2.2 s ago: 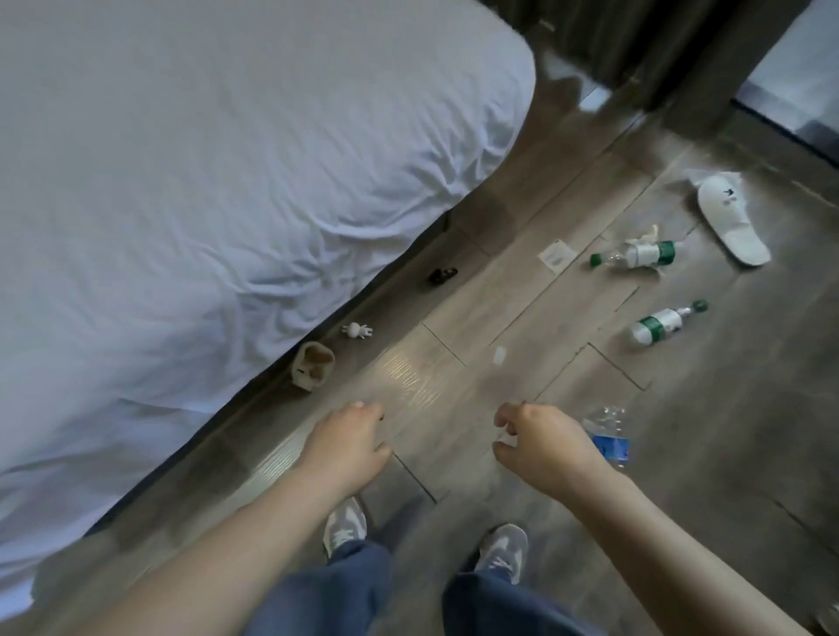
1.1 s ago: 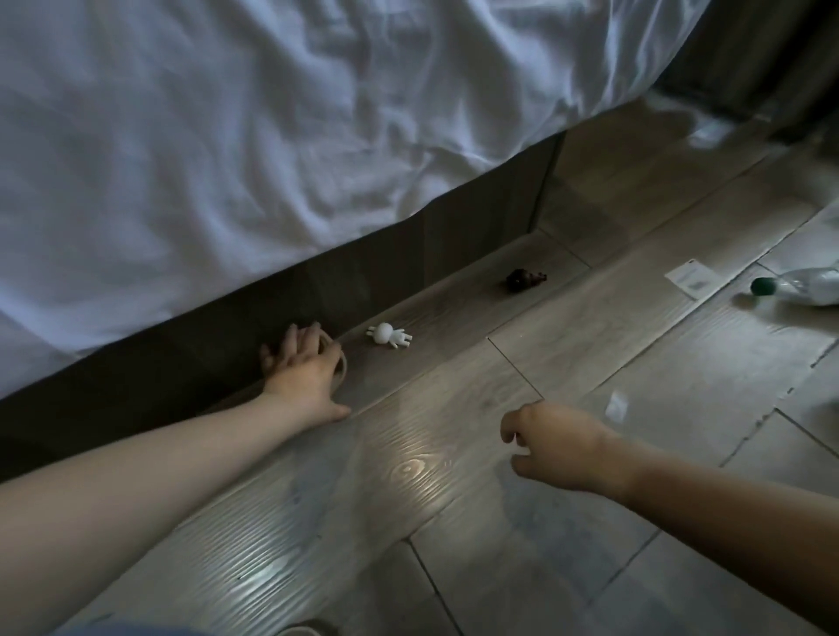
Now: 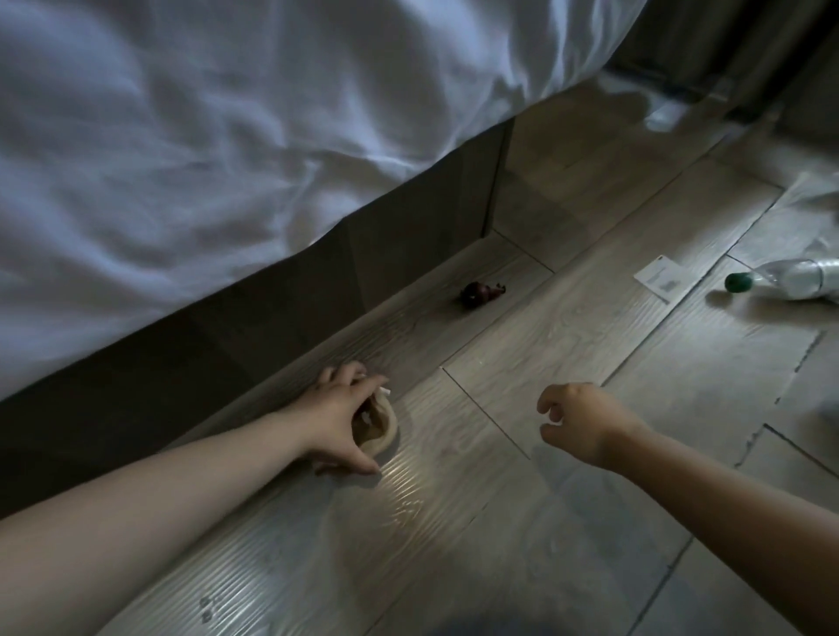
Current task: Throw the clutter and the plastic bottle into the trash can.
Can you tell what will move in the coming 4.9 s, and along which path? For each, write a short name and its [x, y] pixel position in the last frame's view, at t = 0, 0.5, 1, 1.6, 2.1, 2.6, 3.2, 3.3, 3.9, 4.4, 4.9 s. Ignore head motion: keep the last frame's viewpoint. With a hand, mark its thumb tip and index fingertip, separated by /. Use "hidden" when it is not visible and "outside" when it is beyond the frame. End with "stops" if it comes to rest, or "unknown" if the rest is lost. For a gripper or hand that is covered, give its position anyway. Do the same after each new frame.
brown pulp cup holder: [371, 425] [403, 422] [420, 410] [494, 336] [495, 364] [551, 517] [590, 526] [593, 529] [517, 496] [514, 479] [601, 526]
small dark red figurine: [480, 294] [480, 294] [480, 294] [495, 288] [496, 318] [572, 442] hidden hidden hidden [489, 404] [579, 437]
translucent white paper strip: [593, 440] [593, 440] [593, 440] [610, 447] [624, 454] [611, 475] [611, 475] [611, 475] [611, 475] [632, 502] [649, 510]
left hand: [379, 468]/[389, 377] [418, 468]/[413, 375] [429, 459]/[431, 366] [509, 363]/[504, 295] [521, 397]/[503, 331] [556, 577]/[598, 460] [621, 564]/[615, 461] [609, 583]/[617, 469] [535, 552]/[555, 416] [535, 534]/[549, 403] [615, 594]/[645, 448]
right hand: [538, 421]/[537, 400] [578, 442]/[573, 421] [594, 458]/[599, 427] [592, 446]/[596, 412] [621, 451]/[609, 444] [646, 496]/[635, 455] [686, 505]/[681, 466] [700, 509]/[692, 472] [627, 490]/[621, 452] [627, 502]/[614, 478] outside

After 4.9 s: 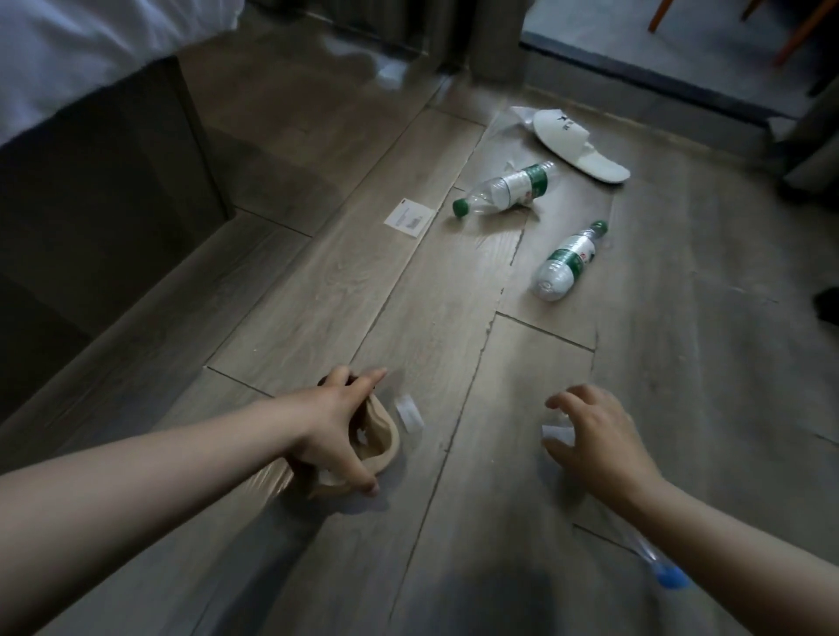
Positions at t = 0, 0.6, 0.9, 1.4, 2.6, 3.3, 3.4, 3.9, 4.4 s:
brown pulp cup holder: [361, 446] [360, 468] [351, 465] [328, 462] [291, 480] [307, 481] [308, 480] [317, 481] [310, 462]
small white figurine: hidden hidden hidden hidden [244, 448] [289, 431] [295, 429] [324, 418] [348, 406]
small dark red figurine: [336, 379] [341, 399] [326, 397] [319, 385] [314, 384] [314, 384] [314, 384] [324, 362] [346, 346]
translucent white paper strip: [409, 414] [409, 414] [409, 414] [409, 414] [328, 473] [311, 488] [313, 493] [311, 491] [301, 472]
blue-label plastic bottle: [640, 538] [590, 446] [613, 437] stops
left hand: [376, 495]/[391, 365] [374, 517]/[394, 388] [362, 520]/[379, 387] [346, 515]/[347, 373] [266, 472]/[246, 407] [342, 457]/[288, 392] [335, 467]/[282, 408] [325, 446]/[309, 351] [326, 428]/[362, 338]
right hand: [541, 435]/[542, 399] [581, 437]/[598, 375] [563, 428]/[559, 379] [514, 433]/[513, 427] [318, 444]/[323, 425] [384, 414]/[391, 396] [386, 414]/[393, 396] [402, 404]/[410, 387] [442, 411]/[448, 396]

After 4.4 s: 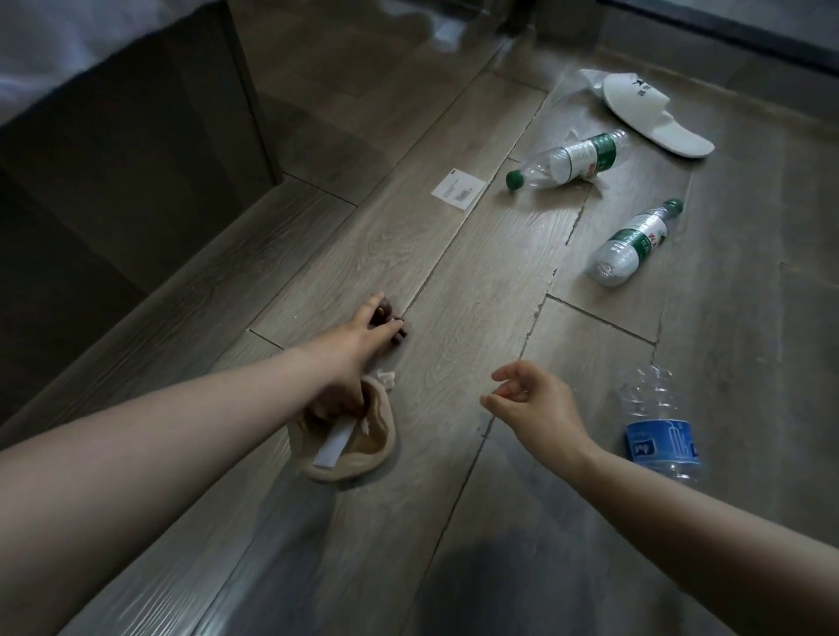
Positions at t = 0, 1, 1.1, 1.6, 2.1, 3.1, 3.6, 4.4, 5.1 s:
brown pulp cup holder: [345, 433] [394, 430] [403, 426] [417, 453] hidden hidden hidden hidden hidden
small white figurine: [385, 380] [412, 360] [416, 356] hidden hidden hidden hidden hidden hidden
small dark red figurine: [387, 319] [373, 351] [374, 353] hidden hidden hidden hidden hidden hidden
translucent white paper strip: [336, 442] [395, 447] [407, 444] [433, 473] hidden hidden hidden hidden hidden
blue-label plastic bottle: [661, 441] [651, 458] [641, 456] [640, 536] hidden hidden hidden hidden hidden
left hand: [362, 401]/[403, 312] [392, 385]/[387, 353] [399, 386]/[390, 357] [394, 417]/[361, 411] unknown
right hand: [484, 395]/[491, 379] [625, 461]/[679, 393] [622, 461]/[682, 388] [651, 514]/[719, 417] unknown

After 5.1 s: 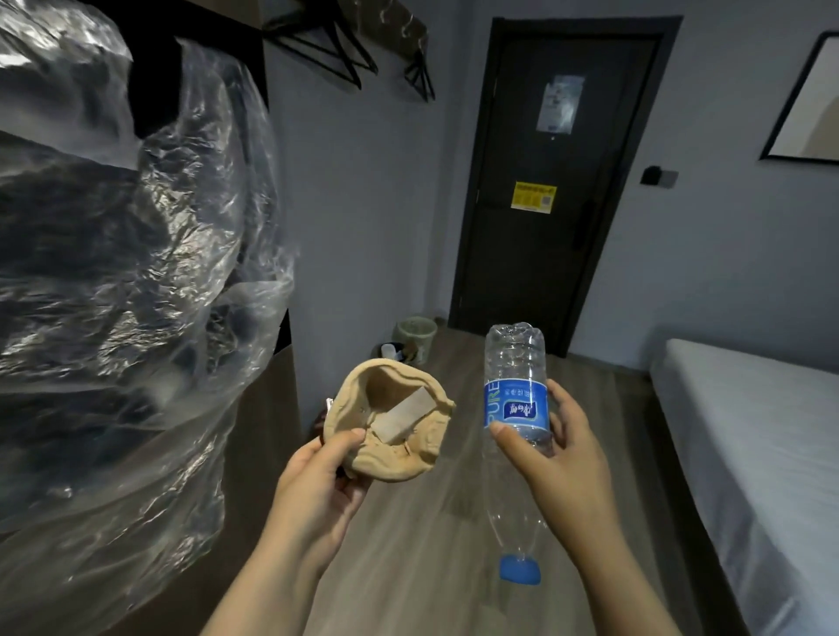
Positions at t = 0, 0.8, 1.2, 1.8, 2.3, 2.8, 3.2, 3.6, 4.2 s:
brown pulp cup holder: [389, 421] [439, 332] [429, 321] [423, 318] [412, 317] [402, 314] [398, 338] [400, 352] [388, 355]
translucent white paper strip: [404, 416] [461, 305] [445, 290] [441, 287] [427, 283] [411, 282] [406, 305] hidden hidden
blue-label plastic bottle: [516, 443] [531, 306] [506, 279] [493, 266] [469, 269] [446, 266] [440, 284] [434, 299] [433, 310]
left hand: [363, 433]/[365, 426] [444, 308]/[443, 308] [433, 293]/[434, 292] [433, 286]/[431, 289] [421, 282]/[417, 286] [404, 284]/[404, 281] [400, 306]/[397, 304] [400, 320]/[395, 324] [403, 326]/[402, 330]
right hand: [498, 428]/[548, 374] [522, 299]/[543, 281] [499, 273]/[515, 262] [486, 262]/[493, 256] [462, 264]/[467, 262] [439, 264]/[443, 262] [434, 282]/[437, 282] [429, 301]/[430, 295] [427, 310]/[430, 309]

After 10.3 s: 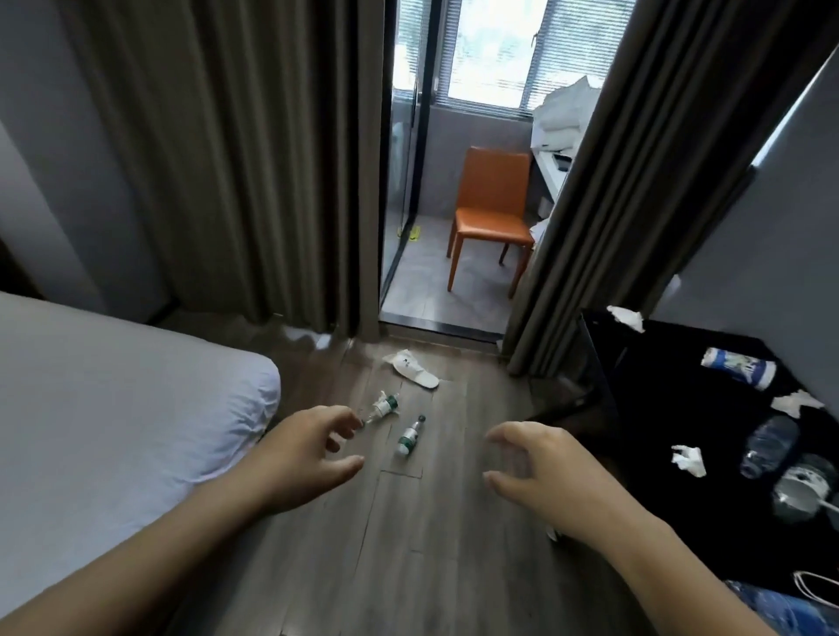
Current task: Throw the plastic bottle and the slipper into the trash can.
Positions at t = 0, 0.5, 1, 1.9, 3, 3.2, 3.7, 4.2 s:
green-label plastic bottle: [380, 409] [380, 409] [380, 409] [380, 409] [358, 411] [340, 410] [322, 417] [344, 411]
white paper tag: [340, 429] [340, 429] [340, 429] [340, 429] [340, 429] [340, 429] [340, 431] [384, 416]
left hand: [366, 459]/[366, 428] [389, 330]/[387, 320] [393, 308]/[390, 304] [389, 390]/[389, 388] [365, 414]/[355, 409] [347, 413]/[336, 408] [331, 420]/[319, 415] [351, 414]/[341, 407]
right hand: [482, 476]/[479, 434] [465, 334]/[466, 322] [455, 308]/[455, 304] [421, 389]/[422, 387] [398, 412]/[397, 406] [380, 418]/[377, 413] [351, 442]/[341, 430] [386, 421]/[385, 416]

